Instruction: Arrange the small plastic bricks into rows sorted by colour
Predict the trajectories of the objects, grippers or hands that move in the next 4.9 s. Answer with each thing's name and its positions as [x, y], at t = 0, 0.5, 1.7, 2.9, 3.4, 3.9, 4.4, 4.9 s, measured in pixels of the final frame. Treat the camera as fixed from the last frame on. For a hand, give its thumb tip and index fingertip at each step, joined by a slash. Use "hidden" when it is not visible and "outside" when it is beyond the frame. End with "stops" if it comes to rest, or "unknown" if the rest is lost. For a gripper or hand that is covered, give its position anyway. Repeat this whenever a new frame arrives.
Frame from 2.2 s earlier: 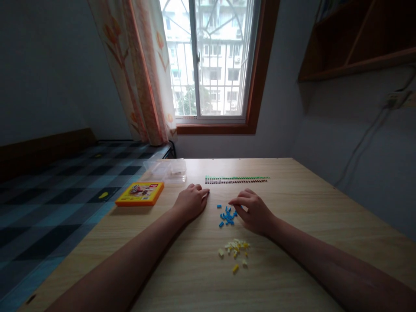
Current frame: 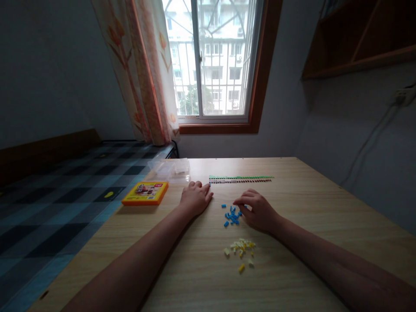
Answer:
small blue brick: [224, 206] [224, 206] hidden [212, 186] stops
left hand: [212, 193]/[210, 187] [212, 193]/[209, 186] [215, 197]/[212, 197] [216, 196]/[215, 196] [216, 194]/[214, 197] [216, 197]/[213, 190] [219, 194]/[212, 189] [220, 197]/[215, 192]

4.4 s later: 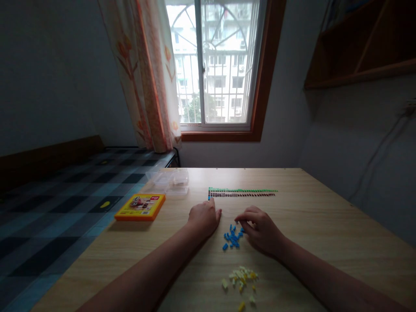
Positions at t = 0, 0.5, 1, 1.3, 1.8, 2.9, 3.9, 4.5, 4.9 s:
left hand: [220, 210]/[213, 203] [221, 212]/[216, 206] [220, 211]/[213, 207] [220, 210]/[213, 206] [220, 209]/[214, 204] [220, 209]/[211, 201] [224, 242]/[213, 233] [219, 241]/[213, 233] [223, 209]/[216, 217]
right hand: [242, 222]/[235, 223] [242, 222]/[235, 224] [242, 222]/[234, 224] [242, 222]/[234, 224] [241, 223]/[234, 225] [242, 224]/[234, 225] [245, 226]/[236, 230] [250, 221]/[244, 226] [250, 217]/[242, 218]

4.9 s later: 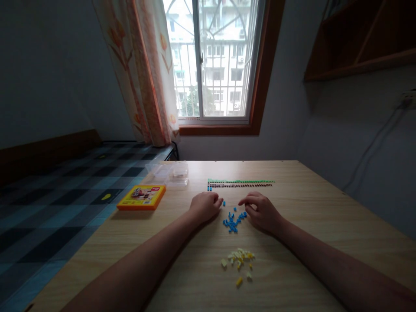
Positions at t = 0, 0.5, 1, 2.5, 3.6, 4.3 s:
small blue brick: [224, 204] [223, 203] [220, 199] [212, 190] stops
left hand: [222, 198]/[215, 207] [214, 184]/[209, 198] [192, 177]/[193, 191] [194, 177]/[195, 193] [197, 177]/[196, 192] [199, 179]/[196, 192]
right hand: [247, 206]/[239, 207] [237, 205]/[228, 204] [223, 195]/[218, 199] [217, 186]/[213, 189] [239, 209]/[232, 209] [237, 216]/[234, 213]

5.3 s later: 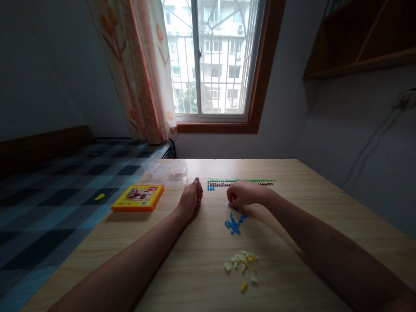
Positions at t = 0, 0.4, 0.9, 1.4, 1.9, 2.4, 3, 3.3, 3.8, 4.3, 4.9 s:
right hand: [234, 206]/[233, 205] [237, 207]/[234, 205] [243, 220]/[241, 216] [231, 205]/[231, 201] [238, 218]/[239, 212] [239, 227]/[238, 219] [235, 220]/[236, 215] [238, 213]/[240, 208] [229, 200]/[231, 198] [234, 218]/[231, 215] [234, 215]/[232, 214]

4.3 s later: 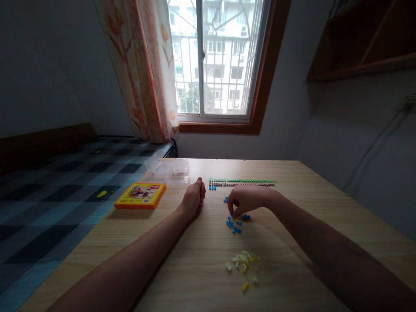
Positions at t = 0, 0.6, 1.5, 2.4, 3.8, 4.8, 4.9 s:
small blue brick: [226, 199] [226, 199] [226, 199] [226, 199] [220, 191] stops
small blue brick: [232, 214] [231, 213] [234, 198] [232, 201] stops
right hand: [236, 218]/[233, 215] [236, 215]/[233, 213] [237, 195]/[235, 197] [236, 198]/[233, 200] [229, 190]/[221, 191] [227, 191]/[218, 189] [226, 191]/[217, 190]

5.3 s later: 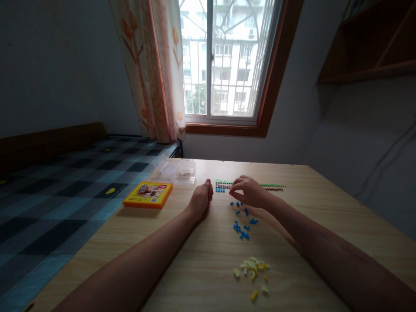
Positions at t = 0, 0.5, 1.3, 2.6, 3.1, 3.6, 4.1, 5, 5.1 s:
small blue brick: [231, 204] [231, 201] [226, 192] stops
small blue brick: [238, 205] [238, 205] [238, 205] [238, 204] [229, 192] stops
right hand: [232, 194]/[229, 196] [231, 200]/[231, 201] [229, 192]/[226, 193] [243, 203]/[239, 205] [232, 193]/[230, 195] [233, 189]/[231, 191] [232, 191]/[229, 191] [245, 198]/[242, 201] [247, 202]/[244, 203]

